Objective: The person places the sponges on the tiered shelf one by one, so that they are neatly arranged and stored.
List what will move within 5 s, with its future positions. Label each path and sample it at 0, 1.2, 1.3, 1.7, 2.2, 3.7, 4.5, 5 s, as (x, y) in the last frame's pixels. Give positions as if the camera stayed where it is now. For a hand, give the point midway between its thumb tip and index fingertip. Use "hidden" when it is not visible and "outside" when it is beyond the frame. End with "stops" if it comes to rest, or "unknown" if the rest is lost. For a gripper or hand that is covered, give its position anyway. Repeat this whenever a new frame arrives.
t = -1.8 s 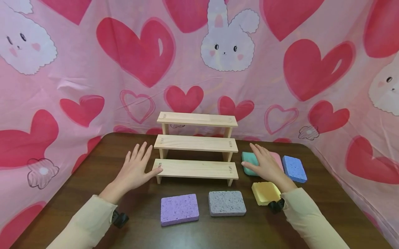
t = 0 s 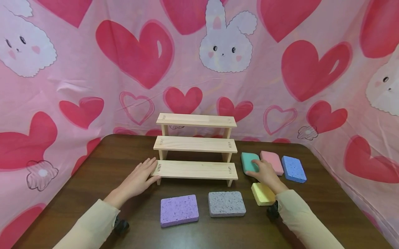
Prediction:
teal sponge: (251, 163) (251, 162) (252, 159) (260, 151) (265, 139) (229, 121) (205, 125) (197, 125)
right hand: (250, 168) (254, 166) (255, 164) (263, 154) (268, 142) (232, 125) (208, 129) (199, 128)

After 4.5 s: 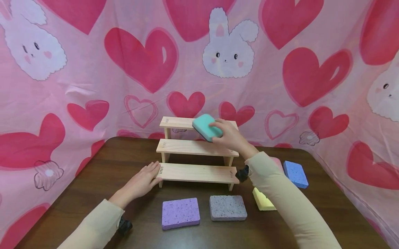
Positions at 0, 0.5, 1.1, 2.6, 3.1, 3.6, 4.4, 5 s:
teal sponge: (208, 128) (199, 128) (192, 126) (188, 119) stops
right hand: (210, 132) (202, 131) (194, 129) (196, 121) (195, 121) (196, 120) (207, 118) (223, 124)

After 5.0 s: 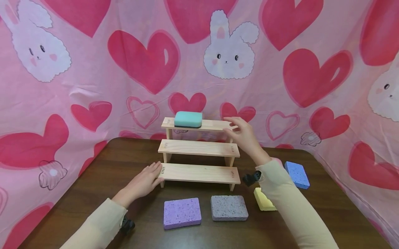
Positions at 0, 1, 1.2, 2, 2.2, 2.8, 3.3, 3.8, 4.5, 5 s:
pink sponge: (277, 163) (277, 163) (277, 163) (277, 163) (277, 163) (274, 168) (273, 168) (272, 169) (271, 154) (265, 142)
right hand: (224, 124) (252, 140) (257, 143) (272, 158) (273, 162) (274, 171) (274, 172) (275, 172) (274, 156) (269, 144)

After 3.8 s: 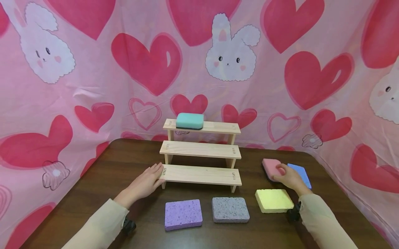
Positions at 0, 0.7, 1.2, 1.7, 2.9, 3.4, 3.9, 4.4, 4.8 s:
pink sponge: (274, 170) (272, 155) (266, 143) (256, 135) (235, 130) (231, 131) (229, 131) (226, 129) (224, 125)
right hand: (277, 174) (275, 158) (271, 146) (260, 137) (239, 133) (234, 134) (232, 133) (232, 131) (233, 127)

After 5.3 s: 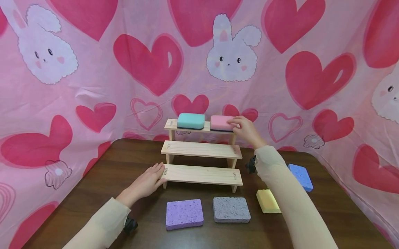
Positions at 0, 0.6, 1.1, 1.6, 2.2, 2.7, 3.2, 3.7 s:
right hand: (232, 124) (231, 125) (235, 124) (245, 130) (258, 139) (268, 146) (279, 153) (294, 160)

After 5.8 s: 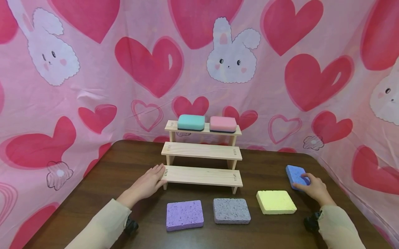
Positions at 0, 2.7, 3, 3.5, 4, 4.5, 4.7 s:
blue speckled sponge: (298, 178) (266, 148) (259, 147) (247, 147) (235, 149) (219, 152) (213, 153)
right hand: (301, 182) (273, 154) (265, 153) (254, 154) (241, 156) (225, 158) (220, 159)

